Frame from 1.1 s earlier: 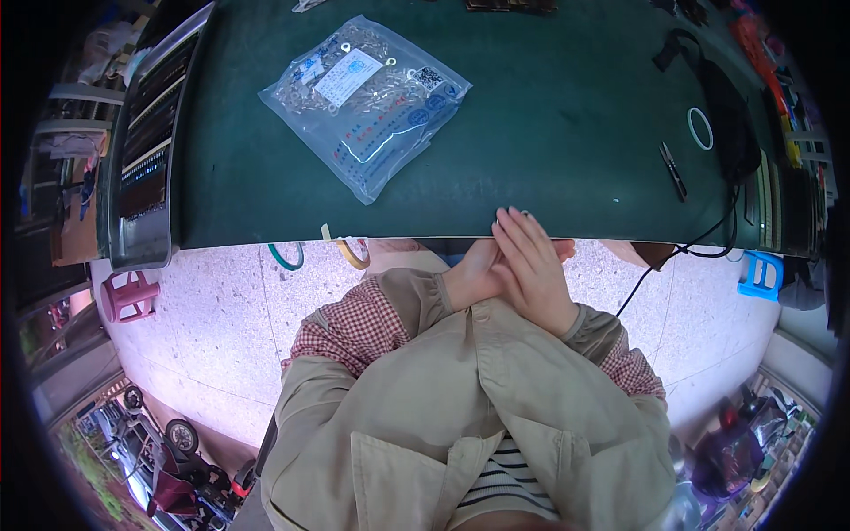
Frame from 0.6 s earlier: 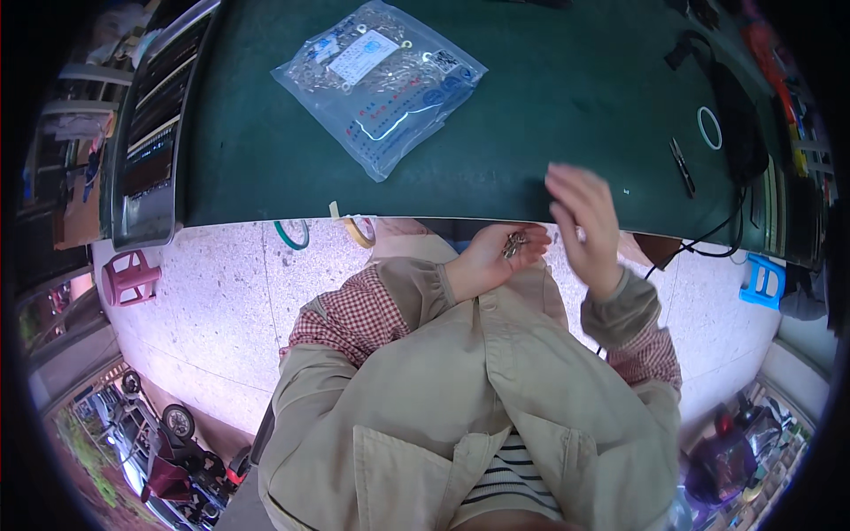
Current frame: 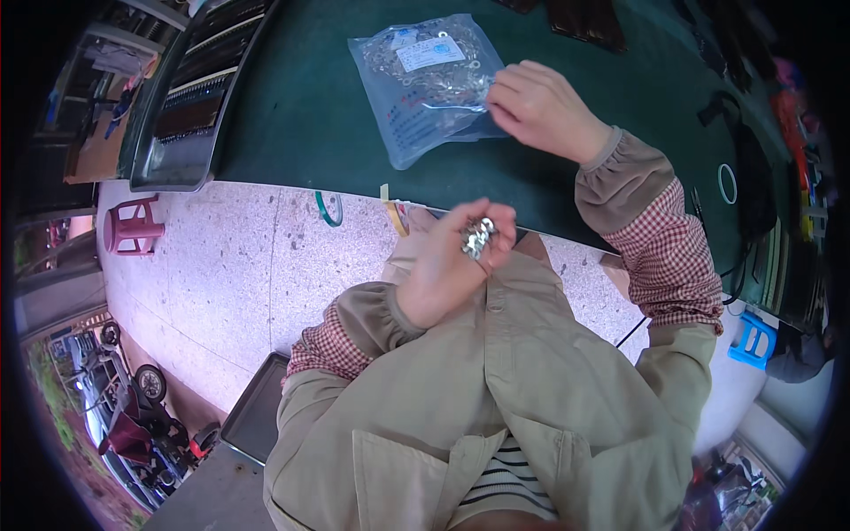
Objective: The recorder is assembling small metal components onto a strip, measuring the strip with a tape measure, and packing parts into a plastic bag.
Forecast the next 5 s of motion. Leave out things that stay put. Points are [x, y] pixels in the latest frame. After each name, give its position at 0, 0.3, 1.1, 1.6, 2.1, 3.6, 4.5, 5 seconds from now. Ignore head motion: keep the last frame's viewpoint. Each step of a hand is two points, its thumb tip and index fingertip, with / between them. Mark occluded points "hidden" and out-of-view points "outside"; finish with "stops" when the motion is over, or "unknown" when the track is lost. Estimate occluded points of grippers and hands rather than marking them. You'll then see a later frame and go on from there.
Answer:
clear plastic bag of metal parts: [428, 85] [408, 81] [366, 55] [359, 58] [432, 8] [487, 21] [382, 16] outside
handful of small silver metal parts: [478, 238] [411, 191] [343, 123] hidden hidden hidden hidden hidden
left hand: [482, 206]/[499, 217] [394, 157]/[434, 139] [313, 93]/[350, 88] [299, 102]/[333, 97] [355, 77]/[318, 53] [463, 24]/[465, 26] [356, 23]/[367, 25] outside/[396, 1]
right hand: [498, 107]/[499, 101] [447, 117]/[453, 111] [351, 98]/[364, 89] [360, 72]/[373, 69] outside [551, 14]/[537, 14] [543, 79]/[542, 72] [545, 146]/[541, 127]

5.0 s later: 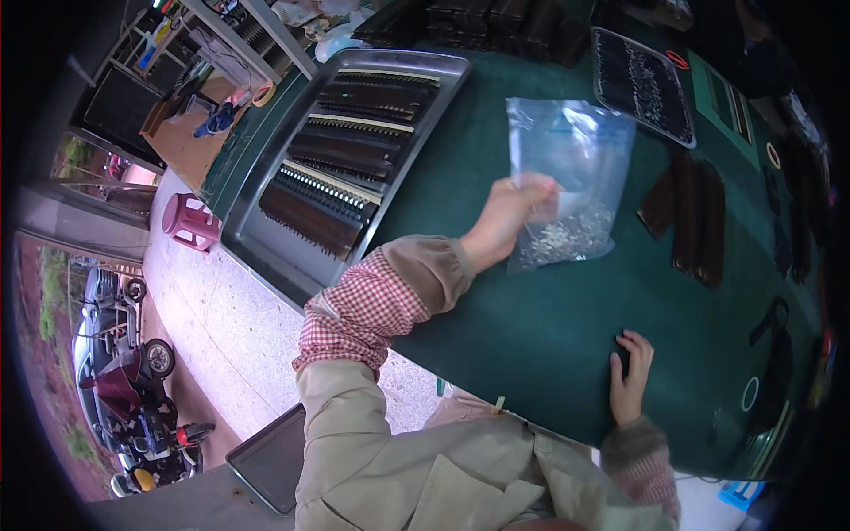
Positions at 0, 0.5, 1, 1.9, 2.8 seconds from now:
clear plastic bag of metal parts: [568, 182] [587, 162] [526, 26] [503, 24] [503, 24]
left hand: [546, 183]/[554, 191] [566, 174]/[571, 182] [505, 24]/[510, 27] [456, 45]/[432, 25] [436, 269]/[444, 263]
right hand: [616, 357]/[620, 341] [619, 362]/[624, 343] [606, 382]/[610, 363] [602, 380]/[607, 361] [605, 342]/[614, 330]

